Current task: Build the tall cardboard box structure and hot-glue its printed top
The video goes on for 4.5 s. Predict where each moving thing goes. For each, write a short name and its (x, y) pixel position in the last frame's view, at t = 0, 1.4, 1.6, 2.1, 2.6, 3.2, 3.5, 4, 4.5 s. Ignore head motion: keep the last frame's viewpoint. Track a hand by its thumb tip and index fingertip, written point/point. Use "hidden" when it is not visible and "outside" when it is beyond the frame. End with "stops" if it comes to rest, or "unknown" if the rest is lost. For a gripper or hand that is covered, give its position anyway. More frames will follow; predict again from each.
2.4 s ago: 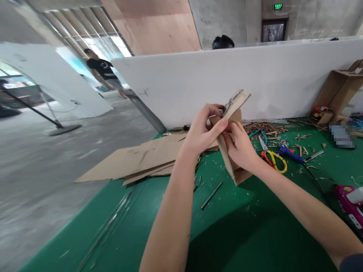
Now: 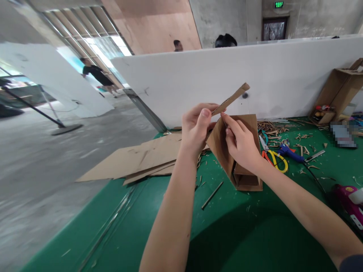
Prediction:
printed cardboard top panel: (230, 100) (236, 106) (237, 105) (236, 102) (231, 100) (245, 107) (241, 107) stops
left hand: (206, 109)/(218, 110) (208, 112)/(222, 110) (214, 110)/(223, 108) (221, 109)/(223, 109) (220, 106)/(214, 100) (236, 119)/(229, 106) stops
right hand: (229, 132)/(216, 114) (229, 129)/(218, 117) (227, 126)/(218, 115) (224, 134)/(217, 127) (233, 146)/(225, 147) (236, 168)/(233, 158) (241, 172)/(233, 159) (239, 170)/(233, 159) (235, 174)/(234, 164)

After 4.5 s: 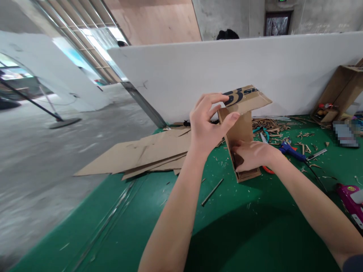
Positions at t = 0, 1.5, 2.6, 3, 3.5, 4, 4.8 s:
printed cardboard top panel: (246, 100) (236, 98) (239, 97) (237, 99) (237, 98) (240, 98) (237, 98)
left hand: (240, 114)/(231, 101) (205, 104)/(221, 104) (210, 104)/(223, 102) (209, 107)/(223, 104) (208, 107)/(222, 103) (216, 110)/(224, 106) (218, 110)/(220, 110)
right hand: (235, 172)/(235, 161) (229, 128)/(223, 130) (226, 125)/(221, 127) (226, 122)/(222, 127) (225, 121)/(222, 128) (225, 120)/(220, 124) (224, 120)/(220, 125)

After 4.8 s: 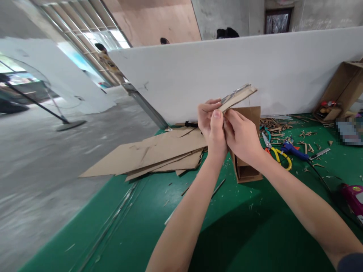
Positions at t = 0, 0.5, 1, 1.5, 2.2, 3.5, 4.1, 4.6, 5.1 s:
tall open-front cardboard box: (244, 144) (244, 144) (245, 144) (246, 142) (244, 143) (245, 134) (247, 143) (255, 131) (256, 137)
printed cardboard top panel: (237, 97) (239, 98) (238, 100) (237, 101) (238, 102) (242, 96) (244, 106) (254, 99) (256, 99)
left hand: (217, 110)/(219, 110) (220, 113)/(223, 111) (222, 115)/(224, 116) (221, 112)/(222, 109) unknown
right hand: (224, 120)/(220, 126) (222, 122)/(218, 124) (222, 122)/(217, 122) (224, 124)/(224, 128) (252, 105)/(250, 108) (251, 99)/(247, 104) (259, 110)/(252, 117) (264, 108)/(262, 117) (266, 108)/(263, 113)

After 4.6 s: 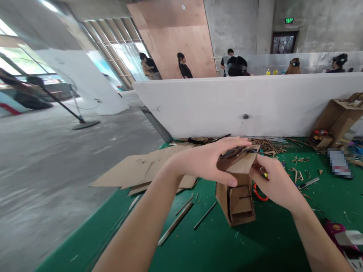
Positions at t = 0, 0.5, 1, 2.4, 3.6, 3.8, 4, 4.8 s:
printed cardboard top panel: (239, 159) (241, 159) (241, 163) (236, 163) (235, 165) (238, 167) (235, 165) (236, 163)
left hand: (241, 184)/(250, 142) (256, 183)/(253, 149) (259, 192)/(253, 147) (244, 198)/(249, 145) (235, 194)/(245, 152) (239, 190)/(246, 153) (236, 181)/(246, 151) (235, 178)/(245, 155)

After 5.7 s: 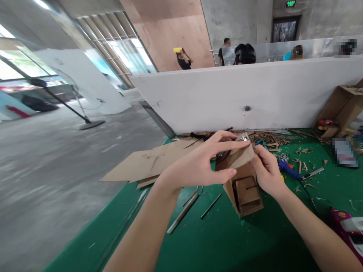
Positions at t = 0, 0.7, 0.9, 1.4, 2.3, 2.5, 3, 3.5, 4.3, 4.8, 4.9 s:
tall open-front cardboard box: (242, 183) (240, 185) (241, 185) (242, 185) (240, 184) (240, 184) (239, 187) (237, 187) stops
left hand: (232, 168)/(250, 144) (235, 170)/(249, 145) (236, 171)/(249, 146) (237, 169)/(250, 145) (242, 182)/(243, 141) (238, 174)/(243, 144) (236, 175)/(244, 145) (235, 172)/(244, 145) (235, 177)/(244, 148) (236, 173)/(241, 146) (236, 174)/(241, 148)

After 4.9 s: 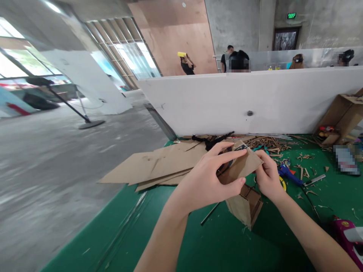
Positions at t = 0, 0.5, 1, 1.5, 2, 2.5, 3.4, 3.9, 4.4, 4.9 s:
tall open-front cardboard box: (243, 194) (243, 195) (243, 194) (240, 186) (243, 187) stops
printed cardboard top panel: (240, 162) (237, 161) (236, 161) (241, 150) (242, 153) (242, 159) (239, 163) stops
left hand: (242, 179)/(248, 153) (247, 181)/(229, 137) (255, 200)/(227, 158) (229, 178)/(235, 149) (227, 176)/(235, 154) (227, 180)/(237, 158) (227, 190)/(241, 159) (235, 181)/(241, 160) (231, 186)/(241, 158) (234, 177)/(242, 159)
right hand: (252, 159)/(249, 166) (250, 157)/(246, 163) (250, 157)/(245, 159) (253, 153)/(245, 155) (265, 157)/(262, 138) (260, 156)/(254, 159) (258, 163)/(253, 168) (258, 161)/(252, 166) (261, 157)/(256, 161) (263, 166)/(262, 166)

